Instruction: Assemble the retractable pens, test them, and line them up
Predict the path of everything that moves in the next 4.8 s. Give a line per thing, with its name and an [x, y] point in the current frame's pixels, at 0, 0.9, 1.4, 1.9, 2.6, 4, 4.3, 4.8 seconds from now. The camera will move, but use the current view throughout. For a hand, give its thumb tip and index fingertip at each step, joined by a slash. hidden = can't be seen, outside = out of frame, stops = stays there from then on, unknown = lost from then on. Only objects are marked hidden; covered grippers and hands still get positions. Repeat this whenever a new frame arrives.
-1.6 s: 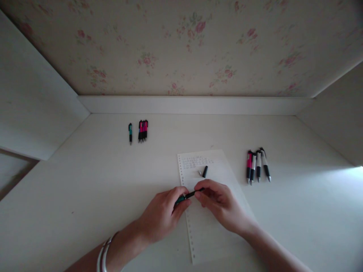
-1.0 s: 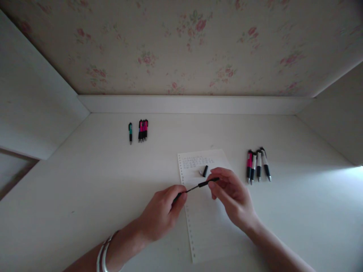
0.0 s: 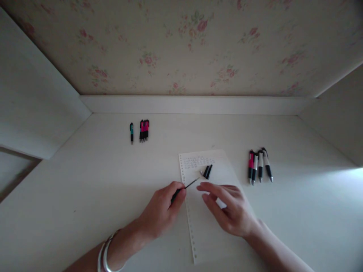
teal pen barrel: [175, 196] [175, 197] [178, 198] [176, 214] [196, 197] [220, 178] stops
thin ink refill: [191, 184] [191, 185] [194, 187] [217, 173] [220, 170] stops
lined paper sheet: [216, 206] [216, 206] [216, 206] [216, 206] [216, 206] [215, 201] [214, 198] [213, 197]
left hand: [186, 192]/[187, 195] [185, 192]/[185, 197] [187, 195]/[190, 196] [182, 184]/[183, 194] [199, 172]/[199, 184] [197, 183]/[196, 167] [196, 185]/[193, 164] [207, 202]/[205, 207]
right hand: [206, 196]/[200, 188] [217, 172]/[211, 174] [208, 191]/[197, 182] [223, 172]/[216, 169] [199, 203]/[190, 193] [227, 178]/[215, 168] [229, 171]/[221, 164] [220, 167]/[219, 162]

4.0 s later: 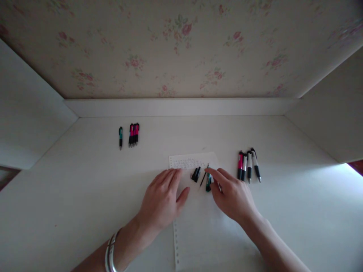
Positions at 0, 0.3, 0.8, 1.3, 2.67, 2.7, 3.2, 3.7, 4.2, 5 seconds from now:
teal pen barrel: [209, 182] [209, 182] [209, 182] [208, 182] [209, 185] [209, 185] [188, 190] [176, 181] [177, 176] [173, 174]
thin ink refill: [204, 176] [204, 176] [204, 176] [204, 176] [204, 176] [204, 176] [204, 176] [204, 176] [196, 184] [200, 181]
lined paper sheet: [203, 206] [202, 203] [201, 202] [201, 202] [201, 202] [201, 202] [201, 202] [194, 194] stops
left hand: [186, 188]/[185, 171] [186, 190]/[182, 169] [196, 207]/[195, 212] [197, 208]/[194, 213] [197, 206]/[196, 206] [197, 206]/[196, 204] [189, 193]/[192, 186] [178, 175]/[179, 175] [181, 173]/[181, 166] [173, 172]/[178, 163]
right hand: [216, 182]/[205, 171] [218, 174]/[211, 167] [209, 170]/[209, 164] [206, 171]/[206, 168] [212, 172]/[211, 171] [212, 172]/[211, 171] [199, 186]/[197, 184] [205, 178]/[199, 172] [200, 182]/[199, 183] [206, 179]/[199, 175]

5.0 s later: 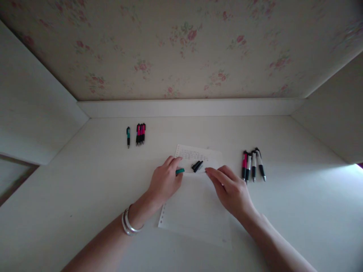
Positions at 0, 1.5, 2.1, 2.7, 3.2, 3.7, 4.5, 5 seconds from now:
teal pen barrel: [179, 172] [187, 190] [187, 189] [188, 188] [187, 187] [190, 177] [192, 183] [193, 185]
thin ink refill: [207, 172] [212, 168] [219, 169] [217, 171] [215, 170] [217, 168] [217, 168] [216, 171]
left hand: [179, 170]/[183, 161] [199, 183]/[199, 183] [199, 183]/[197, 181] [199, 184]/[196, 176] [203, 185]/[194, 176] [192, 180]/[199, 171] [197, 185]/[202, 174] [198, 186]/[202, 177]
right hand: [211, 176]/[204, 172] [210, 176]/[203, 172] [209, 178]/[204, 175] [207, 181]/[202, 179] [206, 176]/[202, 175] [212, 172]/[209, 169] [210, 175]/[205, 174] [206, 180]/[209, 162]

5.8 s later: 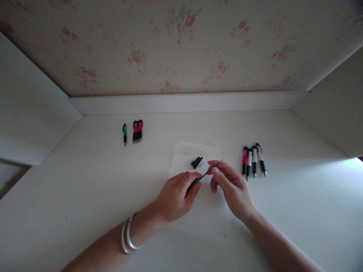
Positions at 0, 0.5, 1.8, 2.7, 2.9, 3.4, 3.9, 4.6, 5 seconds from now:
teal pen barrel: [193, 184] [199, 183] [195, 178] [182, 184] [182, 184] hidden hidden hidden hidden
thin ink refill: [211, 169] [210, 173] [199, 168] [188, 158] [190, 158] [188, 160] [186, 162] [197, 171] [197, 172]
left hand: [199, 185]/[202, 178] [203, 188]/[205, 179] [199, 181]/[200, 168] [187, 169]/[189, 166] [188, 167]/[191, 169] [186, 168]/[189, 174] [186, 170]/[190, 177] [193, 177]/[195, 188] [194, 177]/[195, 188]
right hand: [212, 169]/[208, 167] [209, 171]/[207, 178] [206, 174]/[200, 176] [200, 166]/[203, 157] [198, 166]/[204, 155] [200, 166]/[200, 158] [203, 170]/[199, 172] [209, 154]/[208, 155] [207, 155]/[206, 157]

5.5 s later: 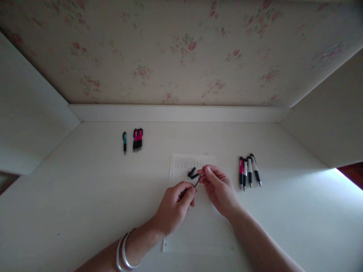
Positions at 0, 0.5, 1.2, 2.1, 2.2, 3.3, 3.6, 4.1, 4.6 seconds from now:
black pen front section: [195, 176] [195, 176] [196, 176] [212, 170] [213, 169] [200, 176] stops
thin ink refill: [198, 182] [196, 182] [192, 176] [200, 182] [200, 182] hidden hidden hidden hidden
left hand: [196, 187]/[195, 199] [195, 187]/[196, 198] [191, 182]/[193, 191] [197, 190]/[196, 200] [197, 190]/[196, 200] [198, 188]/[200, 181] [195, 188]/[200, 178] [194, 187]/[197, 179] [193, 187]/[196, 182]
right hand: [206, 168]/[203, 170] [202, 173]/[202, 165] [200, 177]/[197, 169] [214, 169]/[215, 160] [214, 168]/[216, 158] [199, 178]/[197, 178] [201, 179]/[198, 177] [199, 178]/[199, 178] [198, 180]/[199, 182]

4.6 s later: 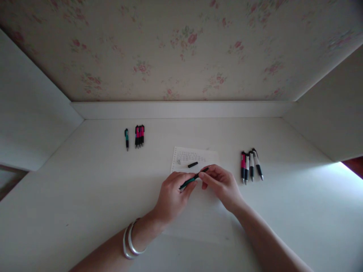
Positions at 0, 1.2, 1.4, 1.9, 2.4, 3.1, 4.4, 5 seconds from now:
left hand: [195, 181]/[198, 176] [196, 182]/[199, 178] [196, 182]/[200, 178] [197, 183]/[201, 180] [197, 183]/[201, 180] [199, 185]/[203, 181] [194, 178]/[196, 184] [197, 181]/[196, 188]
right hand: [199, 174]/[201, 176] [199, 178]/[201, 182] [201, 177]/[199, 176] [200, 177]/[200, 177] [201, 176]/[202, 182] [200, 175]/[199, 181] [206, 166]/[200, 168] [195, 173]/[190, 164]

